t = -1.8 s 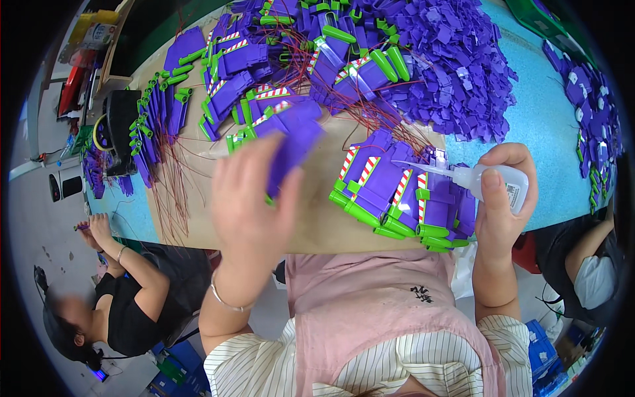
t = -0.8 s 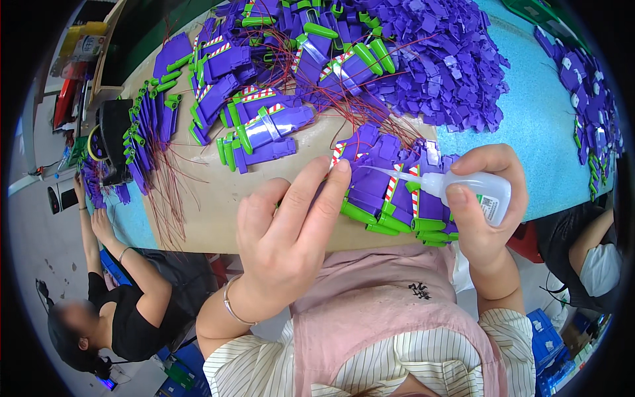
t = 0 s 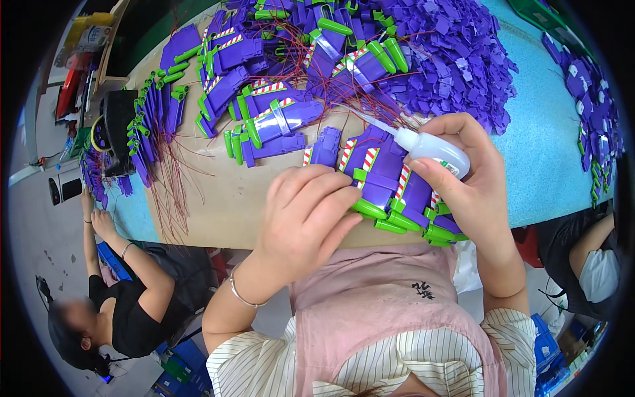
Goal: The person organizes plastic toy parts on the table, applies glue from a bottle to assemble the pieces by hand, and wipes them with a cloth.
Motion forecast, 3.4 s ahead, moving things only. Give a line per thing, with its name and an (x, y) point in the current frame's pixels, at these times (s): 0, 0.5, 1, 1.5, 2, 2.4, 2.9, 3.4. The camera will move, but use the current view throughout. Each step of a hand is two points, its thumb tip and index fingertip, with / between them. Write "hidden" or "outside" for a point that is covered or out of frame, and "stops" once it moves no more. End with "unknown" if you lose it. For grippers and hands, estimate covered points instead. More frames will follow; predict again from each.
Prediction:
clear glue bottle: (435, 154) (455, 158) (504, 169) (483, 193) (489, 191) (491, 187) (490, 158) (486, 161)
purple and green toy wing: (284, 120) (292, 116) (290, 157) (354, 177) (360, 176) (362, 172) (354, 168) (354, 168)
left hand: (350, 218)/(353, 191) (302, 154)/(294, 131) (290, 184)/(277, 144) (327, 212)/(343, 166) (317, 212)/(349, 171) (317, 210)/(352, 172) (290, 198)/(291, 186) (300, 204)/(301, 194)
right hand: (409, 165)/(423, 133) (429, 164)/(443, 136) (513, 161)/(498, 139) (455, 185)/(471, 164) (460, 185)/(479, 163) (465, 179)/(480, 157) (489, 164)/(480, 131) (478, 167)/(478, 132)

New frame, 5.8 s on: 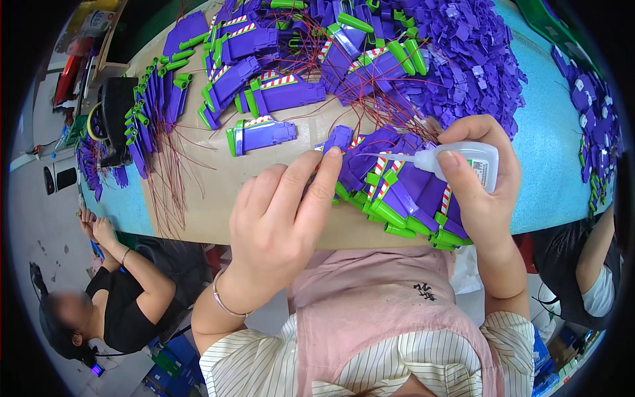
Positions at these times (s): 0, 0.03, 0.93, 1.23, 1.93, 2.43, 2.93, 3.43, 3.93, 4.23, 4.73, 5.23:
clear glue bottle: (462, 164) (460, 164) (514, 138) (542, 156) (539, 162) (539, 162) (539, 162) (539, 162) (539, 162) (539, 162) (543, 108) (499, 6)
purple and green toy wing: (342, 174) (342, 173) (334, 173) (331, 167) (469, 58) outside (441, 46) (443, 28) (330, 69) (339, 138) (321, 157) (321, 157)
left hand: (312, 196)/(329, 154) (312, 196)/(329, 154) (331, 195)/(319, 149) (332, 191)/(315, 140) outside unknown
right hand: (437, 155)/(448, 137) (435, 155)/(446, 136) (506, 140)/(515, 114) (532, 151)/(542, 139) (454, 51)/(430, 39) outside (409, 38)/(397, 39) (427, 37)/(404, 41) (485, 131)/(485, 94) (543, 169)/(579, 172) (525, 110)/(550, 87) (487, 12)/outside

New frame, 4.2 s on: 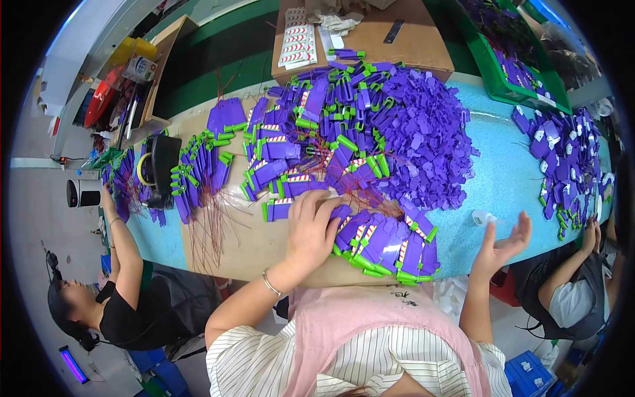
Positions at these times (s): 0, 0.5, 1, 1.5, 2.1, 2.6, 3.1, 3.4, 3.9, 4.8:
clear glue bottle: (482, 217) (488, 179) (460, 100) stops
dark metal blade: (393, 31) (393, 31) (406, 36) (427, 59) (439, 51) (435, 57) (430, 51) (434, 53) (440, 53) (406, 8)
left hand: (337, 219)/(340, 202) (389, 35)/(383, 30) (399, 47)/(392, 38) (413, 64)/(411, 63) (423, 60)/(418, 59) (414, 62)/(408, 63) (416, 65)/(423, 51) (420, 65)/(428, 52) (423, 67)/(432, 55) (403, 27)/(405, 21)
right hand: (493, 223)/(528, 219) (478, 180)/(502, 156) (452, 104)/(444, 75) (448, 105)/(441, 79) (447, 106)/(442, 82) (449, 107)/(446, 86) (447, 106)/(442, 86) (446, 106)/(442, 86) (446, 105)/(441, 86) (448, 107)/(447, 81)

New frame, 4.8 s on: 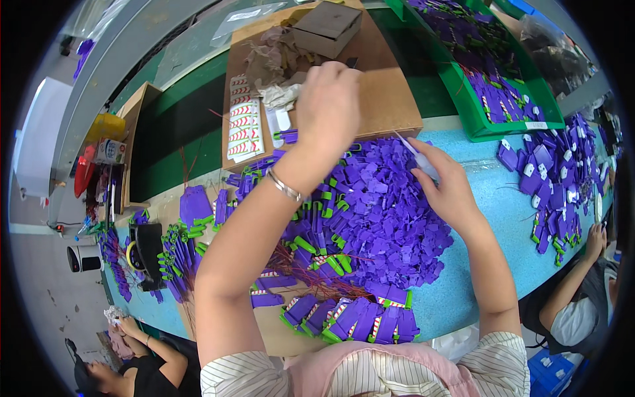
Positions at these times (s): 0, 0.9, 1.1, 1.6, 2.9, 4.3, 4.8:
clear glue bottle: (426, 165) (467, 273) (469, 272) (474, 273) (414, 318) (406, 320) (385, 310)
purple and green toy wing: (266, 299) (266, 299) (266, 299) (266, 299) (328, 315) (314, 306) hidden
dark metal blade: (350, 64) (307, 121) (307, 121) (307, 121) hidden hidden hidden
right hand: (416, 171)/(413, 140) (456, 275)/(468, 261) (459, 274)/(472, 262) (467, 274)/(474, 262) (404, 311)/(411, 303) (395, 316)/(403, 305) (373, 303)/(381, 295)

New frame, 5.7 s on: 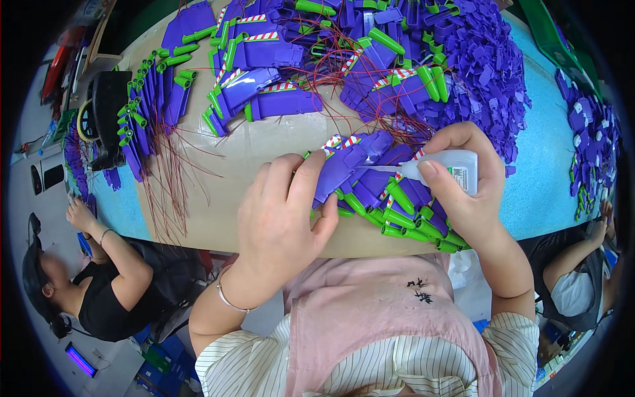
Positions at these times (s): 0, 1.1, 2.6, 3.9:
clear glue bottle: (446, 171) (465, 153) (449, 159) (469, 144)
purple and green toy wing: (284, 103) (285, 103) (324, 172) hidden
right hand: (415, 166)/(430, 150) (446, 138)/(453, 130) (418, 152)/(430, 134) (451, 127)/(450, 125)

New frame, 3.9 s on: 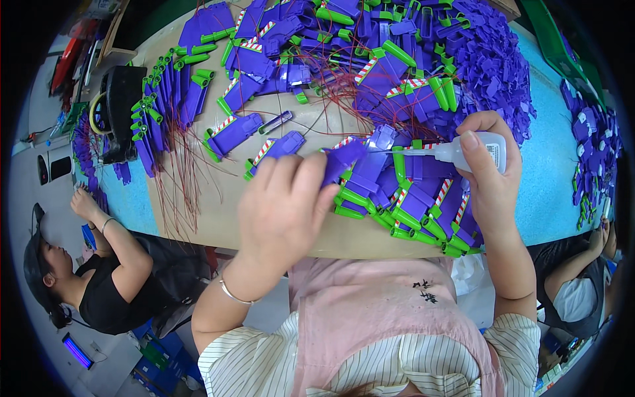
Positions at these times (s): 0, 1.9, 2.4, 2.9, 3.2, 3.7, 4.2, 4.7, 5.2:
clear glue bottle: (476, 152) (476, 165) (463, 178) (473, 174) (494, 171) (485, 174) (471, 187) (479, 183) (500, 175)
purple and green toy wing: (277, 151) (343, 187) (344, 187) (346, 187) (382, 190) (376, 200) (376, 200) (376, 200) hidden
purple and green toy wing: (233, 135) (233, 135) (233, 135) (233, 135) (233, 135) (282, 163) (347, 188) (352, 191) (391, 192)
left hand: (331, 188)/(322, 158) (329, 207)/(322, 170) (330, 208)/(329, 168) (325, 206)/(338, 171) (357, 200)/(350, 163) (281, 179)/(265, 151) (337, 204)/(333, 163) (331, 205)/(344, 170) (380, 204)/(368, 163)
right hand: (459, 135)/(459, 133) (456, 151)/(462, 143) (435, 173)/(449, 157) (447, 163)/(458, 149) (482, 156)/(484, 146) (467, 157)/(472, 147) (446, 179)/(456, 163) (451, 173)/(462, 155) (490, 158)/(492, 151)

